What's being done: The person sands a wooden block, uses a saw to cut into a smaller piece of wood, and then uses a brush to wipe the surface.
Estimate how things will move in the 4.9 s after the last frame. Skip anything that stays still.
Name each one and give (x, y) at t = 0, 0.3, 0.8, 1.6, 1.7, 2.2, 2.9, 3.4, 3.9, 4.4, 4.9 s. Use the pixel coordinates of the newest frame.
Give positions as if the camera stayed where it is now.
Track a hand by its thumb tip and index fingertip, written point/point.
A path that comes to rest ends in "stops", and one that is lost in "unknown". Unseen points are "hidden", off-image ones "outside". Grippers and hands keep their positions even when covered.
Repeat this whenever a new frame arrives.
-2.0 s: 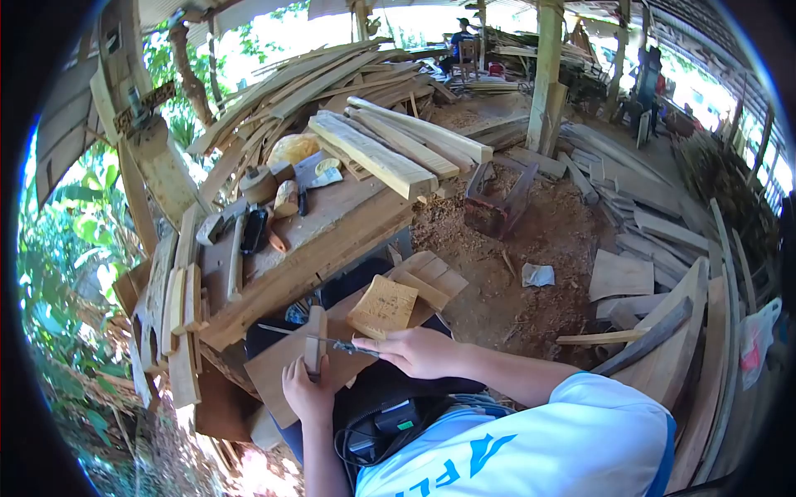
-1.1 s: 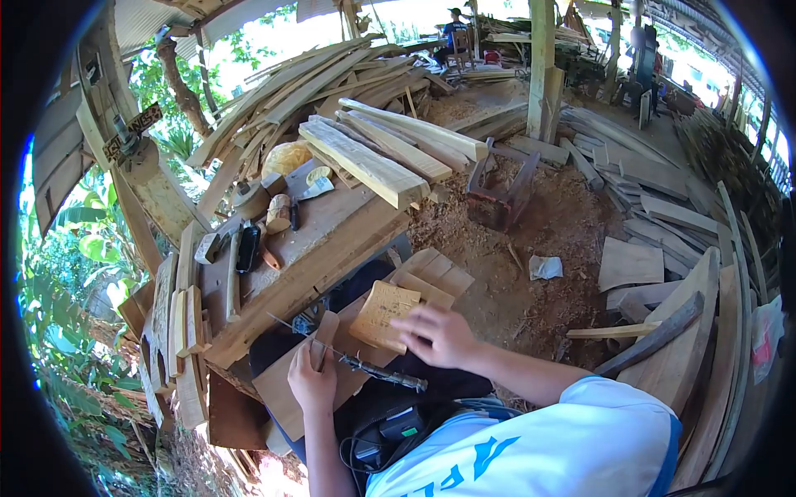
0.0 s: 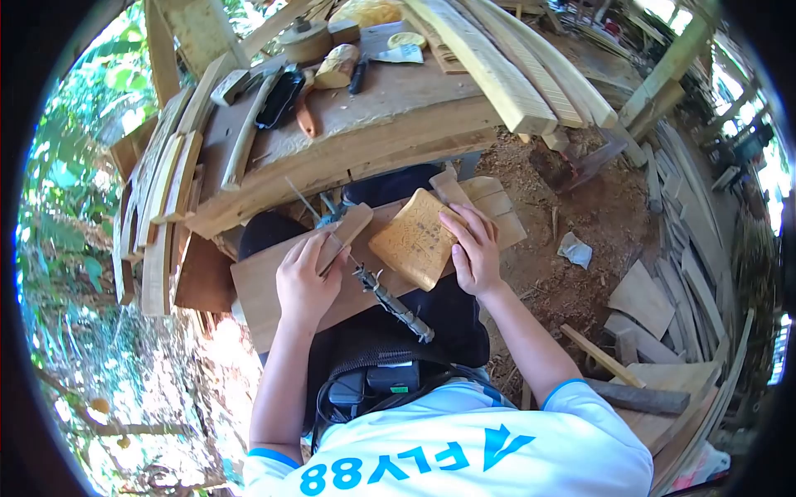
small narrow wooden piece: (345, 236) (348, 228) (334, 231) (329, 221) (327, 218) (324, 221) (317, 225) (319, 225) (321, 221) (325, 226) (334, 238)
square yellowish wooden block: (418, 239) (421, 235) (415, 226) (394, 223) (395, 222) (397, 228) (400, 205) (407, 205) stops
left hand: (344, 251)/(328, 236) (345, 248)/(330, 231) (336, 244)/(321, 230) (330, 235)/(315, 220) (327, 232)/(313, 217) (322, 238)/(309, 217) (314, 240)/(299, 222) (323, 238)/(305, 241) (328, 239)/(308, 234) (329, 245)/(313, 238) (338, 256)/(322, 248)
right hand: (453, 246)/(442, 217) (449, 245)/(448, 212) (439, 228)/(440, 198) (416, 220)/(421, 194) (418, 219)/(422, 195) (391, 262)/(405, 218) (366, 257)/(385, 223) (379, 300)/(367, 267) (387, 301)/(365, 272) (387, 296)/(362, 266) (387, 314)/(361, 277)

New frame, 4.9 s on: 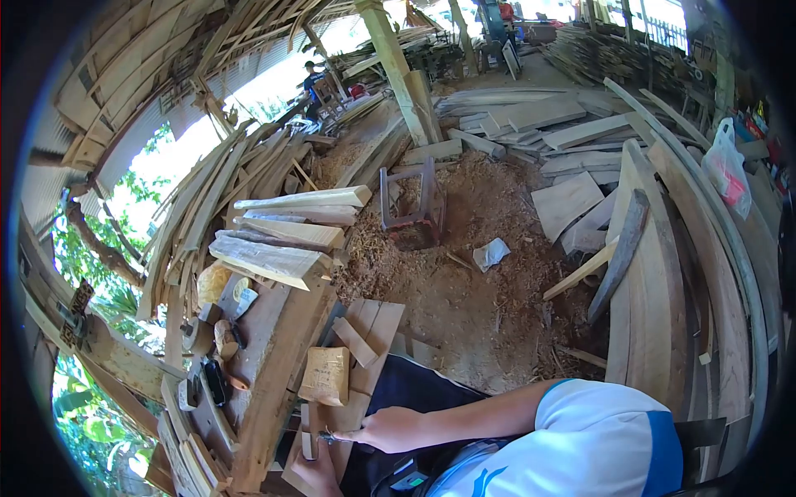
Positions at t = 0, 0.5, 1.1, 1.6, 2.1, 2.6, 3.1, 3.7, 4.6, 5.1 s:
small narrow wooden piece: (310, 430) (305, 434) (313, 435) (310, 437) (300, 443) (302, 444) (297, 446) (298, 443) (298, 434) (299, 434)
left hand: (321, 437)/(311, 441) (317, 443)/(309, 447) (325, 446)/(322, 452) (322, 444)/(318, 448) (316, 448)/(314, 457) (316, 451)/(308, 453) (309, 451)/(299, 455) (310, 451)/(302, 447) (308, 442)/(303, 445) (308, 441)/(303, 444)
right hand: (372, 440)/(334, 435) (373, 438)/(333, 432) (373, 443)/(336, 438) (377, 438)/(343, 434) (386, 439)/(352, 436) (382, 438)/(350, 434) (362, 434)/(332, 431) (382, 431)/(353, 427) (379, 424)/(350, 420) (378, 423)/(349, 419)

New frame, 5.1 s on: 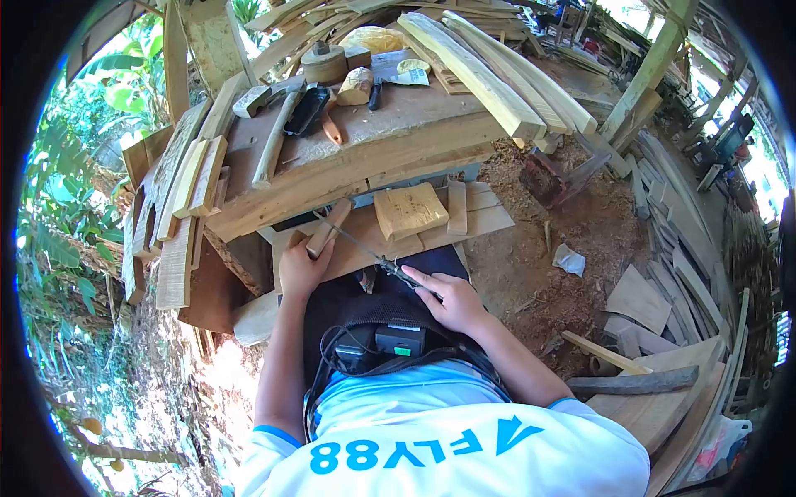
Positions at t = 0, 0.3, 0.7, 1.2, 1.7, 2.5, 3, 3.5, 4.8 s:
small narrow wooden piece: (328, 227) (328, 228) (328, 230) (352, 228) (350, 229) (352, 230) (357, 233) (357, 234) (365, 240)
small hand saw: (382, 261) (382, 262) (381, 263) (399, 264) (398, 269) (391, 264) (389, 260) (391, 263) (376, 253)
left hand: (332, 242)/(320, 239) (331, 244)/(319, 239) (334, 247)/(319, 243) (356, 248)/(342, 247) (356, 250)/(342, 248) (354, 250)/(342, 250) (359, 253)/(346, 251) (359, 253)/(346, 251) (367, 262)/(356, 254)
right hand: (419, 293)/(404, 265) (421, 295)/(404, 267) (422, 296)/(407, 269) (434, 298)/(419, 270) (440, 308)/(424, 277) (434, 300)/(415, 270) (429, 297)/(413, 266) (429, 294)/(411, 264) (409, 290)/(395, 254)

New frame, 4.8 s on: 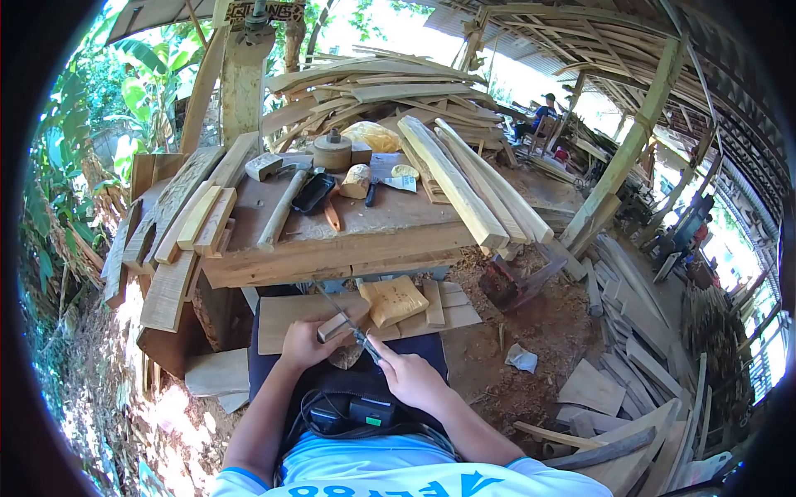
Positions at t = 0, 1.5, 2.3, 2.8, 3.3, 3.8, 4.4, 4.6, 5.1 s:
small hand saw: (356, 331) (364, 339) (349, 321) (372, 346) (360, 333) (362, 333) (372, 340) (354, 323) (378, 341)
right hand: (382, 366)/(372, 334) (387, 375)/(381, 343) (372, 364)/(360, 327) (405, 394)/(389, 357) (391, 378)/(374, 342) (394, 377)/(377, 341) (402, 379)/(383, 345) (383, 365)/(366, 331) (408, 379)/(392, 349)

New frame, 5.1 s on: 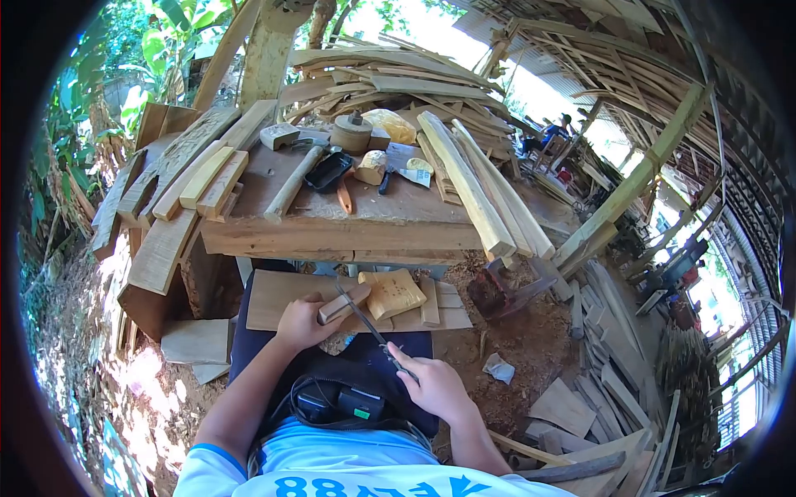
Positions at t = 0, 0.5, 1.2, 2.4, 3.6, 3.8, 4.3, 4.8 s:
small hand saw: (374, 332) (363, 320) (368, 329) (352, 310) (359, 320) (354, 314) (360, 317) (361, 326)
right hand: (399, 374)/(388, 342) (384, 363)/(373, 330) (393, 374)/(382, 342) (373, 350)/(363, 318) (380, 361)/(370, 328) (373, 355)/(364, 322) (384, 358)/(374, 325) (376, 360)/(366, 328)

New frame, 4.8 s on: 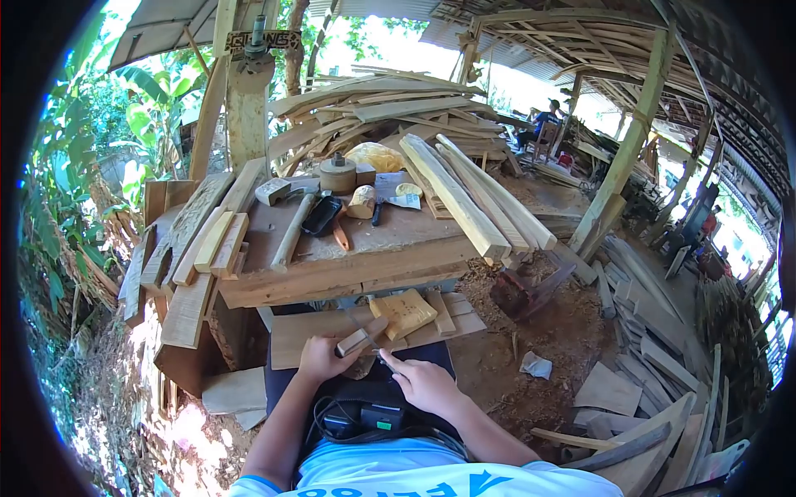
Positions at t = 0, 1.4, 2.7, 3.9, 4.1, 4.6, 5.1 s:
small hand saw: (376, 349) (372, 344) (383, 354) (383, 353) (367, 340) (371, 344) (389, 359)
right hand: (395, 378)/(381, 350) (395, 380)/(383, 349) (412, 389)/(393, 359) (414, 390)/(396, 362) (393, 373)/(376, 345) (401, 380)/(383, 351) (423, 396)/(403, 367)

